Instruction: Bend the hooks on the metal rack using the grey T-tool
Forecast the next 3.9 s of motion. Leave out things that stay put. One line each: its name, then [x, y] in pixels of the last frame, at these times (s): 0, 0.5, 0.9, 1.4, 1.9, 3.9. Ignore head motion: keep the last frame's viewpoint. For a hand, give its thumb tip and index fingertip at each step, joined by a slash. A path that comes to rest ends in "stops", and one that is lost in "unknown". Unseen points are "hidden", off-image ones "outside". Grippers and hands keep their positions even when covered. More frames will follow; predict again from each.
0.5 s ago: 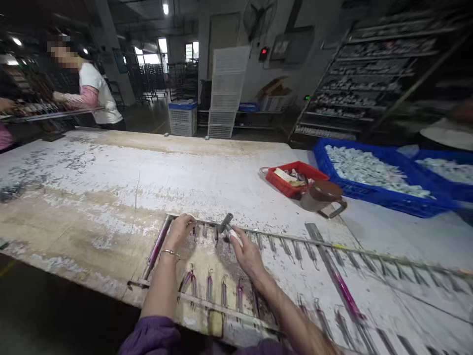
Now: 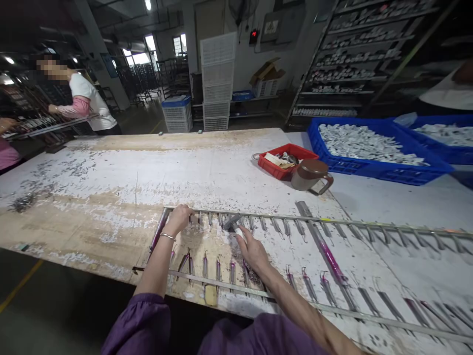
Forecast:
grey T-shaped tool with white handle: [234, 225] [233, 224] [217, 204] [206, 201] [206, 205] [212, 195]
left hand: [185, 215]/[193, 216] [194, 213]/[197, 211] [195, 212]/[197, 214] [195, 212]/[198, 216] [195, 212]/[198, 216] [195, 216]/[200, 216]
right hand: [239, 234]/[238, 227] [238, 236]/[236, 228] [220, 218]/[219, 205] [210, 210]/[209, 201] [211, 210]/[208, 202] [216, 209]/[212, 198]

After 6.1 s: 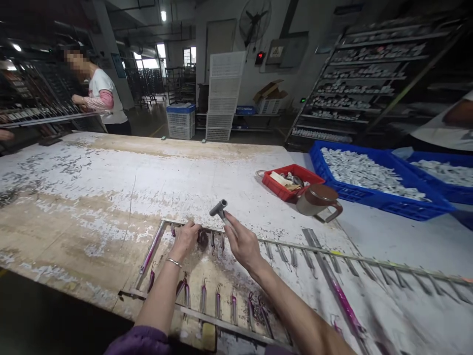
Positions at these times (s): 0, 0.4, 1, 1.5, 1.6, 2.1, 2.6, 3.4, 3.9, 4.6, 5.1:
grey T-shaped tool with white handle: [221, 212] [220, 213] [217, 218] [215, 219] [213, 227] [218, 216] [216, 227] [241, 252] [264, 273] stops
left hand: [194, 232]/[201, 231] [195, 231]/[201, 232] [195, 231]/[202, 232] [196, 232]/[203, 231] [196, 231]/[202, 231] [195, 231]/[202, 232] [194, 232]/[200, 233] [195, 232]/[200, 236] [206, 227]/[205, 226] [207, 230]/[207, 232] [207, 231]/[208, 233]
right hand: [224, 229]/[220, 215] [223, 230]/[218, 218] [222, 232]/[217, 219] [221, 232]/[216, 221] [220, 234]/[215, 224] [222, 229]/[218, 217] [220, 233]/[217, 228] unknown

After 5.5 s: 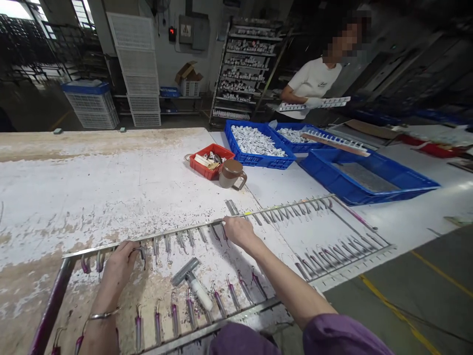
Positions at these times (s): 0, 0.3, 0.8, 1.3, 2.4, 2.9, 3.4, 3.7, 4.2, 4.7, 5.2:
left hand: [137, 250]/[139, 250] [137, 249]/[140, 251] [137, 250]/[140, 250] [137, 249]/[140, 251] [134, 253]/[140, 251] [229, 263]/[230, 252] [240, 260]/[232, 243] [238, 259]/[234, 242] [234, 259]/[232, 241] [237, 260]/[233, 242] [240, 265]/[235, 250]
right hand: [228, 225]/[223, 224] [230, 228]/[225, 227] [228, 229]/[223, 230] [230, 228]/[225, 227] [228, 227]/[222, 225] [229, 213]/[224, 208] [215, 206]/[215, 213] [214, 206]/[215, 211] [212, 206]/[213, 209] [217, 207]/[216, 211] unknown

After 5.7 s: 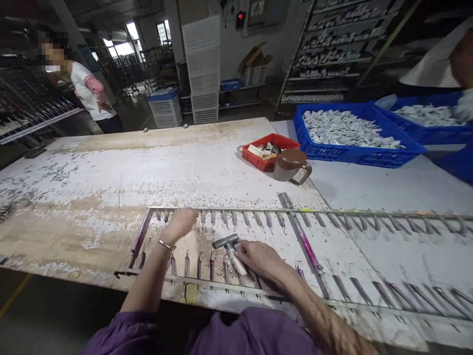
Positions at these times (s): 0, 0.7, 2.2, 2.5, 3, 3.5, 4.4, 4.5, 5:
grey T-shaped tool with white handle: [230, 248] [228, 247] [191, 208] [192, 209] [194, 200] [197, 196] [191, 207] [193, 204] [192, 197]
left hand: [196, 218]/[199, 226] [181, 217]/[188, 218] [190, 212]/[193, 216] stops
right hand: [237, 249]/[243, 255] [233, 257]/[242, 262] [202, 211]/[200, 202] [203, 210]/[202, 201] [203, 211]/[201, 200] [204, 209]/[203, 197] [203, 212]/[202, 203] [202, 212]/[200, 203] [201, 210]/[198, 199]

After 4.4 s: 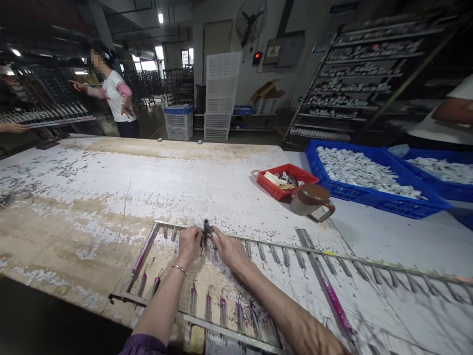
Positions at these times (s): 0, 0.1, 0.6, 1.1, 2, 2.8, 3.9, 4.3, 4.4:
grey T-shaped tool with white handle: [208, 230] [210, 226] [210, 219] [206, 227] [220, 216] [214, 222] [213, 228] [215, 227] [218, 219]

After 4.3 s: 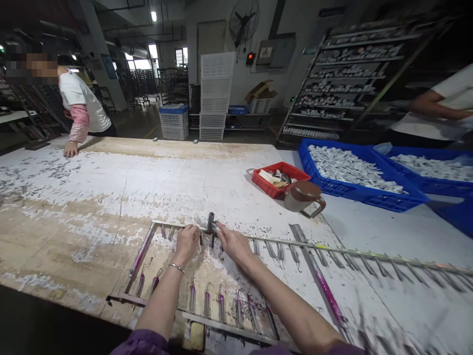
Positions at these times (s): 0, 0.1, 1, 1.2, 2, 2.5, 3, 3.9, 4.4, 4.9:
grey T-shaped tool with white handle: [212, 225] [215, 217] [215, 218] [215, 217] [234, 233] [233, 235] [218, 220] [228, 213] [216, 228] [223, 220]
left hand: [196, 232]/[200, 236] [196, 232]/[200, 235] [195, 233]/[200, 236] [195, 233]/[200, 235] [196, 236]/[203, 237] [205, 232]/[206, 234] [205, 232]/[208, 235] stops
right hand: [218, 229]/[216, 219] [219, 227]/[216, 217] [220, 230]/[217, 219] [220, 228]/[217, 217] [239, 241]/[238, 230] [237, 241]/[234, 230] [224, 231]/[221, 218] [229, 228]/[226, 215] [224, 234]/[221, 224] [229, 231]/[225, 220]

